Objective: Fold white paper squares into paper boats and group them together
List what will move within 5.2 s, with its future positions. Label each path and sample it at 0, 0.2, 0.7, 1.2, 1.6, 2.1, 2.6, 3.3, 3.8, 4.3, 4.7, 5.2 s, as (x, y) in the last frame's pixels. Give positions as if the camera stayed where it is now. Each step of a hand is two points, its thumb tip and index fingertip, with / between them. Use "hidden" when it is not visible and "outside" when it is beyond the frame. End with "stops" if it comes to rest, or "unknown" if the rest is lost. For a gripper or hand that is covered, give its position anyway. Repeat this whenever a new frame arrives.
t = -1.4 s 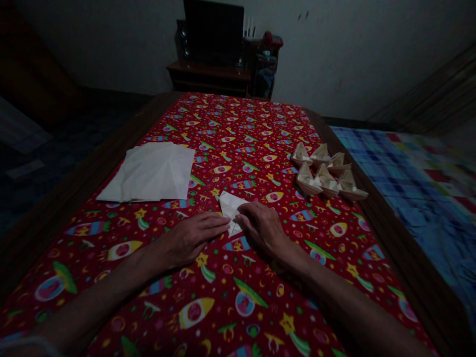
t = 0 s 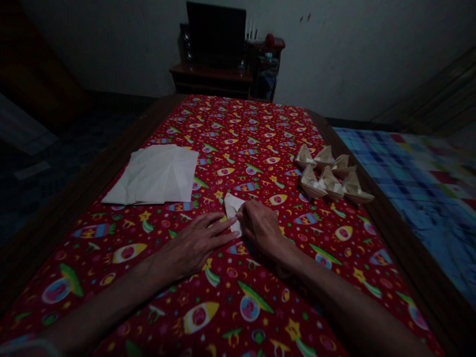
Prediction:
folded white paper: (234, 212) (234, 212) (242, 211) (246, 213) (246, 216) stops
left hand: (213, 242)/(239, 235) (214, 240)/(240, 231) (218, 231)/(238, 215) (223, 234)/(240, 218) (238, 215)/(242, 203) (236, 209)/(240, 199) (235, 208)/(239, 202) (231, 206)/(232, 210) (228, 236)/(248, 224) (221, 224)/(232, 209) (230, 211)/(238, 191) (234, 211)/(226, 208)
right hand: (241, 215)/(243, 218) (242, 212)/(243, 215) (251, 240)/(235, 227) (251, 251)/(234, 234) (250, 235)/(246, 236) (258, 220)/(263, 209) (259, 219)/(262, 208) (259, 227)/(256, 227) (258, 237)/(254, 230) (261, 225)/(267, 230) (260, 226)/(267, 209) (258, 226)/(262, 203)

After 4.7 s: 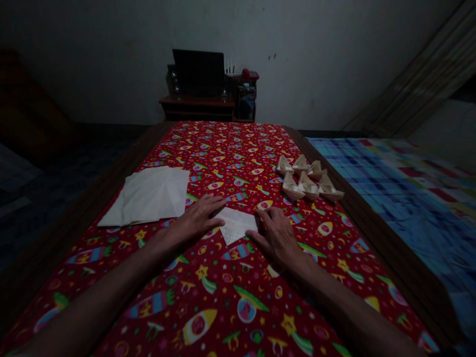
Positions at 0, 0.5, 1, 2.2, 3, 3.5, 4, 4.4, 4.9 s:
folded white paper: (236, 224) (236, 225) (238, 208) (239, 215) (239, 213) (240, 214) (235, 214) stops
left hand: (223, 221)/(228, 202) (225, 220)/(219, 218) (221, 209)/(224, 208) (223, 216)/(216, 222) (236, 241)/(249, 225) (228, 240)/(238, 224) (216, 225)/(225, 217) (218, 219)/(226, 212) (222, 222)/(227, 212)
right hand: (250, 231)/(255, 214) (249, 232)/(250, 210) (257, 210)/(256, 212) (258, 216)/(264, 221) (259, 216)/(256, 209) (259, 239)/(253, 225) (244, 227)/(241, 225) (244, 223)/(243, 225) (244, 221)/(242, 223)

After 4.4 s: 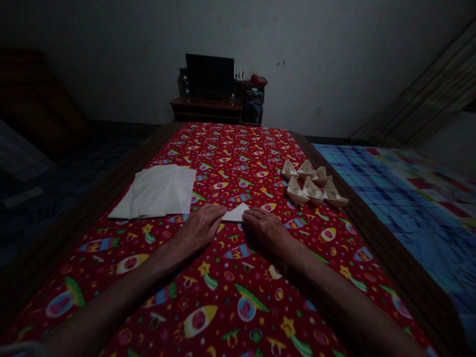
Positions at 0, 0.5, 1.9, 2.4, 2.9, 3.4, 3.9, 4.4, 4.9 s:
folded white paper: (238, 213) (237, 213) (238, 221) stops
left hand: (222, 218)/(230, 212) (225, 221)/(231, 212) (226, 218)/(235, 215) (228, 222)/(241, 216) (234, 238)/(239, 237) (231, 232)/(241, 216) (231, 230)/(240, 212) stops

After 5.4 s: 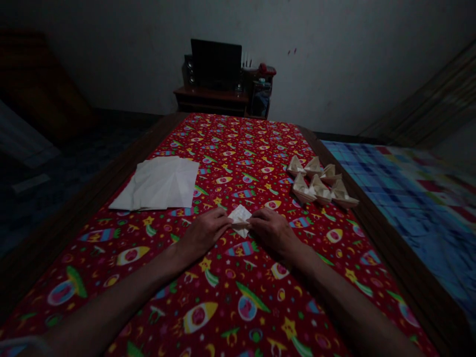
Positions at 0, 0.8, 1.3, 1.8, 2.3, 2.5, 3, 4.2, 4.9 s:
left hand: (231, 225)/(233, 226) (229, 217)/(224, 220) (227, 218)/(235, 209) (217, 230)/(239, 215) (230, 220)/(231, 217) (229, 219)/(226, 222) (226, 216)/(222, 219) (224, 223)/(235, 216) (240, 210)/(236, 224)
right hand: (250, 226)/(249, 225) (249, 216)/(254, 219) (250, 216)/(255, 219) (250, 216)/(255, 220) (250, 216)/(255, 219) (249, 218)/(254, 221) (250, 217)/(255, 220) (251, 223)/(246, 225) (241, 224)/(239, 225)

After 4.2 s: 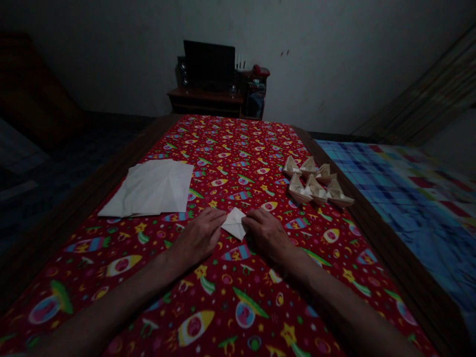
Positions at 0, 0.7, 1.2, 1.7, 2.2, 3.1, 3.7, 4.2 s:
left hand: (220, 226)/(232, 219) (236, 213)/(233, 227) (234, 219)/(234, 197) (229, 227)/(235, 226) (232, 228)/(232, 227) (231, 241)/(231, 233) (221, 225)/(216, 232) (220, 226)/(220, 224)
right hand: (248, 225)/(243, 228) (237, 228)/(236, 228) (245, 213)/(241, 217) (244, 226)/(241, 229) (239, 231)/(239, 226) (238, 235)/(233, 235) (235, 218)/(238, 223) (234, 218)/(239, 222)

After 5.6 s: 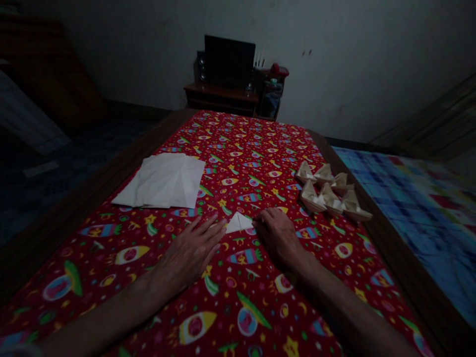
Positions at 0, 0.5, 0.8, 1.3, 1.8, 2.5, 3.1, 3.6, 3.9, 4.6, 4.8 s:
folded white paper: (239, 222) (234, 222) (235, 218) (241, 213) (241, 219) (240, 222) stops
left hand: (218, 246)/(231, 232) (222, 232)/(235, 223) (231, 228)/(238, 208) (240, 217)/(242, 191) (232, 219)/(242, 206) (234, 226)/(243, 219) (235, 228)/(241, 224) (234, 231)/(243, 216) (233, 232)/(241, 220) (219, 243)/(242, 231) (217, 244)/(243, 234)
right hand: (256, 221)/(257, 223) (244, 227)/(242, 224) (244, 222)/(241, 218) (250, 219)/(248, 225) (250, 220)/(244, 216) (250, 228)/(243, 219) (251, 230)/(245, 222) (252, 232)/(245, 223) (253, 232)/(245, 224) (258, 243)/(241, 229) (257, 244)/(242, 230)

